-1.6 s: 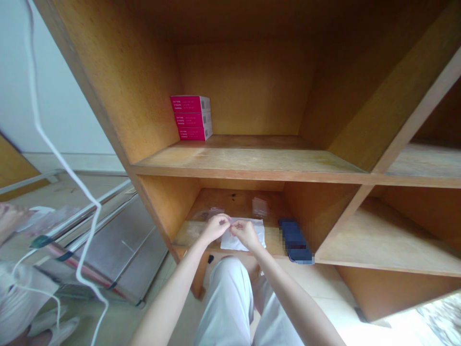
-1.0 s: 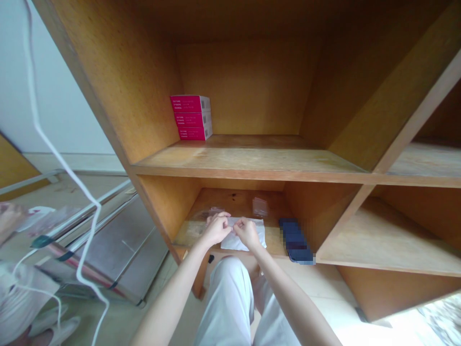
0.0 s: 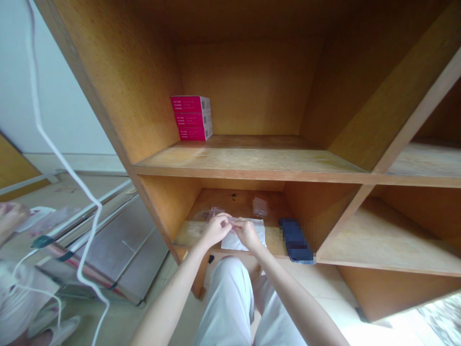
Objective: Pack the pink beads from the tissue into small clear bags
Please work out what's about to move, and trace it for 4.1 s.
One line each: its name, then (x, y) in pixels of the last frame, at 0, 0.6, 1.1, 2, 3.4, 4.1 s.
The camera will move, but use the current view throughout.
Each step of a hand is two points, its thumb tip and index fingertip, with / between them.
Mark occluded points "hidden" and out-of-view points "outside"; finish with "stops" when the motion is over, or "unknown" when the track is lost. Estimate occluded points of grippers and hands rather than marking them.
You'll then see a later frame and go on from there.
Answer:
left hand: (229, 224)/(228, 229) (234, 238)/(234, 219) (233, 228)/(231, 216) (228, 220)/(223, 210) (231, 225)/(226, 213) (231, 225)/(226, 213)
right hand: (234, 227)/(226, 227) (229, 230)/(227, 226) (241, 217)/(236, 218) (254, 225)/(248, 226) (231, 215)/(230, 220) (255, 225)/(248, 225)

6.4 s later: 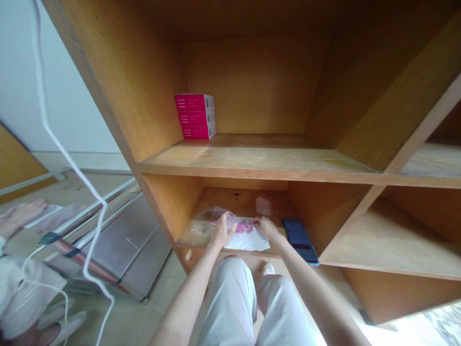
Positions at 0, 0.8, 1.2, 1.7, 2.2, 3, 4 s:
right hand: (256, 224)/(253, 225) (232, 218)/(232, 221) (243, 214)/(242, 218) (255, 224)/(248, 224) (253, 222)/(251, 223) (241, 212)/(237, 213) (254, 226)/(249, 226)

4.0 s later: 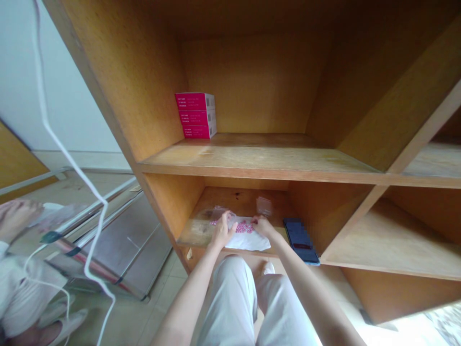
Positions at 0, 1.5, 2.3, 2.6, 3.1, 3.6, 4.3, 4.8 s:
right hand: (254, 225)/(250, 226) (251, 220)/(249, 226) (255, 221)/(251, 221) (234, 216)/(233, 218) (253, 222)/(247, 224) (254, 224)/(251, 225) (233, 216)/(231, 219) (251, 219)/(249, 225)

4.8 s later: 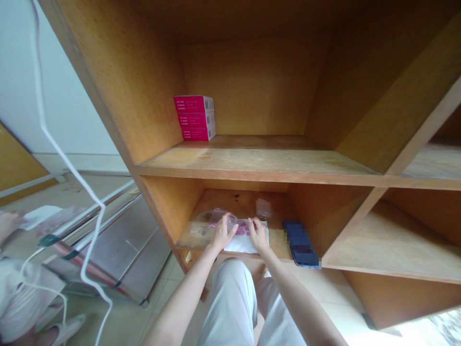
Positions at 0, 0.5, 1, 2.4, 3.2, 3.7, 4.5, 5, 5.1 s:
small clear zip bag: (232, 224) (239, 223) (243, 229) stops
left hand: (236, 226)/(232, 214) (244, 224)/(236, 214) (239, 220)/(239, 222) (239, 221)/(242, 224) (238, 221)/(239, 225) (239, 222)/(240, 224) stops

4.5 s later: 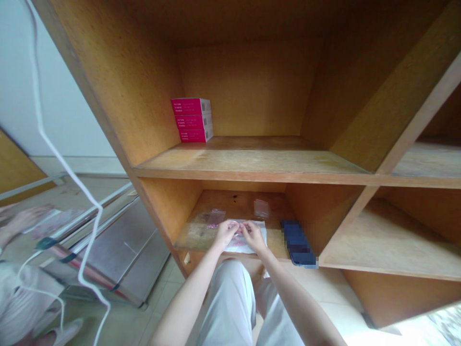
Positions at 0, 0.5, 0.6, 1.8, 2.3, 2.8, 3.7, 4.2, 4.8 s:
small clear zip bag: (238, 233) (239, 233) (239, 232) (235, 232) (237, 231) (236, 232) (236, 233) (235, 231) (221, 213)
left hand: (241, 225)/(240, 225) (241, 225)/(241, 226) (242, 225)/(241, 227) (235, 224)/(235, 224) (237, 224)/(237, 226) (238, 225)/(239, 225) (238, 225)/(238, 226) (233, 223)/(237, 222) (218, 217)/(216, 208)
right hand: (242, 227)/(240, 228) (243, 227)/(241, 229) (243, 227)/(241, 228) (243, 226)/(240, 227) (244, 225)/(242, 228) (242, 227)/(239, 228) (241, 228)/(238, 228) (243, 226)/(239, 228) (249, 222)/(247, 217)

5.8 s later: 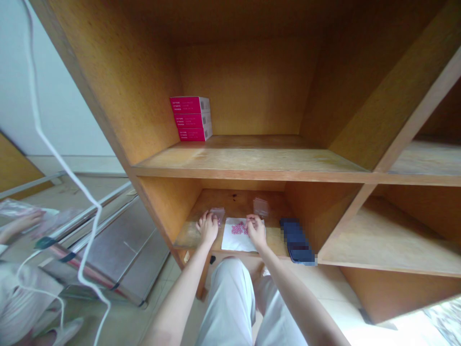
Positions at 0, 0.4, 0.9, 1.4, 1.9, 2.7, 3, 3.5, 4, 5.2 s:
small clear zip bag: hidden hidden (260, 205) (261, 206) (245, 222) (222, 239) (219, 241) stops
right hand: (250, 221)/(248, 218) (260, 208)/(263, 205) (258, 211)/(264, 208) (271, 202)/(270, 203) (254, 221)/(256, 217) (233, 234)/(234, 228) (229, 235)/(224, 232) (224, 237)/(221, 234) (225, 236)/(224, 239) (223, 233)/(220, 235)

